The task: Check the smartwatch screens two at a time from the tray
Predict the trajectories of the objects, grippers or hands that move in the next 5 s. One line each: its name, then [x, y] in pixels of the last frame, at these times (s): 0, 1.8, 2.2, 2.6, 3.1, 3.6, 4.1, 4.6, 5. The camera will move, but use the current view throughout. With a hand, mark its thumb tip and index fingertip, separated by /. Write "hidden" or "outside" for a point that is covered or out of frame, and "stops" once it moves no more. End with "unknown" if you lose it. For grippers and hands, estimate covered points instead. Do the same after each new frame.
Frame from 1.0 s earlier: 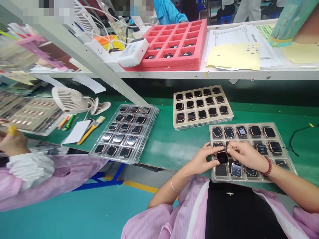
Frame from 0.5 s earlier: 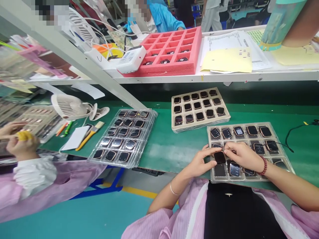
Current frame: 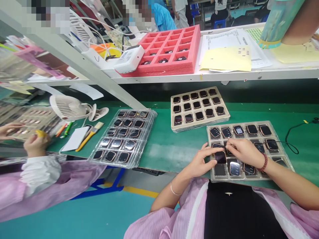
beige watch tray: [246, 151] [199, 107] [198, 108] stops
black charging cable: [287, 140] [289, 126] [289, 126] [289, 126] outside outside outside outside outside
left hand: [217, 162]/[224, 150] [175, 115]/[172, 108] [173, 115]/[171, 107] unknown
right hand: [227, 147]/[230, 152] [224, 106]/[223, 104] [223, 105]/[221, 104] [252, 110]/[245, 108] [279, 135]/[278, 138] [280, 132]/[277, 134] [273, 130]/[272, 134] [284, 152]/[282, 155] [285, 146]/[283, 152]

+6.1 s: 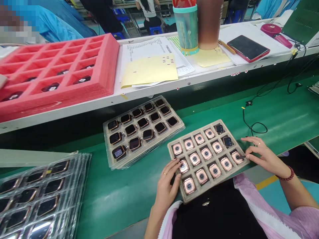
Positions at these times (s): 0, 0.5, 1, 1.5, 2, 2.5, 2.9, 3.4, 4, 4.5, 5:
black charging cable: [256, 123] [259, 124] [259, 123] [259, 124] [259, 124] [251, 128] [252, 128] [251, 126] [249, 126] [246, 125] [245, 123]
right hand: [247, 156]/[247, 159] [243, 150]/[244, 155] [242, 153]/[247, 158] [241, 154]/[244, 157] [241, 155]/[241, 157] [233, 167]/[235, 170] [232, 157]/[234, 163] [227, 149]/[226, 152] [222, 142]/[224, 147] [219, 140]/[220, 142] [214, 129]/[215, 133]

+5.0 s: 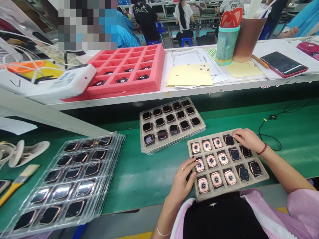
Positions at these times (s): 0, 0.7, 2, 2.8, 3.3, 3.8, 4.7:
black charging cable: [269, 135] [264, 132] [256, 135] [263, 140] [271, 145] stops
left hand: [194, 173]/[198, 163] [195, 174]/[198, 164] [198, 178]/[204, 170] stops
right hand: [234, 136]/[234, 140] [230, 134]/[231, 138] [225, 141]/[225, 143] [229, 153]/[231, 157] [239, 174]/[241, 179] [238, 176]/[242, 183] [237, 170]/[243, 178]

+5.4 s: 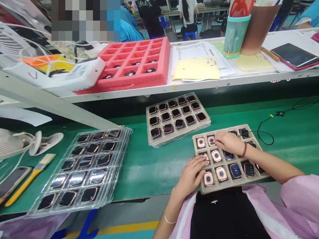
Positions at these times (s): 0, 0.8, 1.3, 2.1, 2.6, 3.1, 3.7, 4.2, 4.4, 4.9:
black charging cable: [265, 132] [263, 130] [265, 134] [268, 134] [266, 146] [268, 145] [265, 140] [256, 132] [257, 131] [254, 132]
right hand: [217, 140]/[218, 143] [216, 135]/[217, 138] [221, 154]/[222, 158] [221, 152]/[223, 155] [225, 172]/[228, 176] [226, 164]/[229, 169] [216, 152]/[218, 155] [206, 138]/[207, 142] [206, 137]/[207, 141] [205, 143]/[207, 146]

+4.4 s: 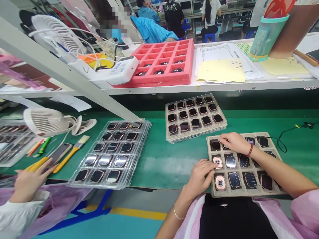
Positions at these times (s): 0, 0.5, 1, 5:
beige watch tray: [244, 163] [244, 163] [244, 163] [196, 117]
rose-gold smartwatch: [217, 162] [217, 162] [217, 162] [172, 117]
left hand: [213, 173]/[220, 166] [212, 171]/[218, 167] [204, 167]/[210, 164] unknown
right hand: [221, 140]/[221, 144] [220, 146]/[221, 149] [223, 157]/[225, 162] [218, 108]/[215, 112]

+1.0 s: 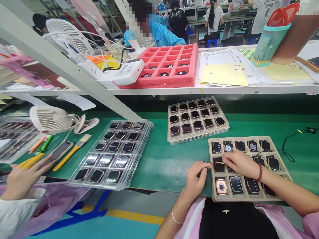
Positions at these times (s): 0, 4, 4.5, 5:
beige watch tray: [246, 167] [199, 118] [209, 129] [226, 147]
stack of beige watch trays: [198, 134] [203, 134] [212, 145] [227, 164]
rose-gold smartwatch: [265, 145] [265, 145] [238, 133] [205, 118]
rose-gold smartwatch: [273, 163] [273, 163] [246, 138] [221, 116]
rose-gold smartwatch: [269, 186] [269, 186] [250, 144] [237, 116]
rose-gold smartwatch: [269, 186] [269, 186] [251, 150] [239, 125]
rose-gold smartwatch: [259, 163] [259, 163] [240, 143] [222, 126]
rose-gold smartwatch: [253, 146] [253, 146] [231, 137] [205, 126]
rose-gold smartwatch: [240, 146] [240, 146] [225, 142] [206, 138]
rose-gold smartwatch: [246, 164] [246, 164] [235, 150] [224, 137]
rose-gold smartwatch: [252, 185] [252, 185] [245, 157] [240, 135]
rose-gold smartwatch: [228, 146] [228, 146] [218, 148] [205, 152]
rose-gold smartwatch: [232, 164] [232, 164] [229, 157] [225, 150]
rose-gold smartwatch: [236, 185] [236, 185] [240, 167] [243, 150]
rose-gold smartwatch: [216, 147] [216, 147] [212, 155] [206, 165]
rose-gold smartwatch: [219, 165] [175, 118] [198, 138] [226, 161]
right hand: [225, 159]/[227, 165] [220, 111]/[218, 115] unknown

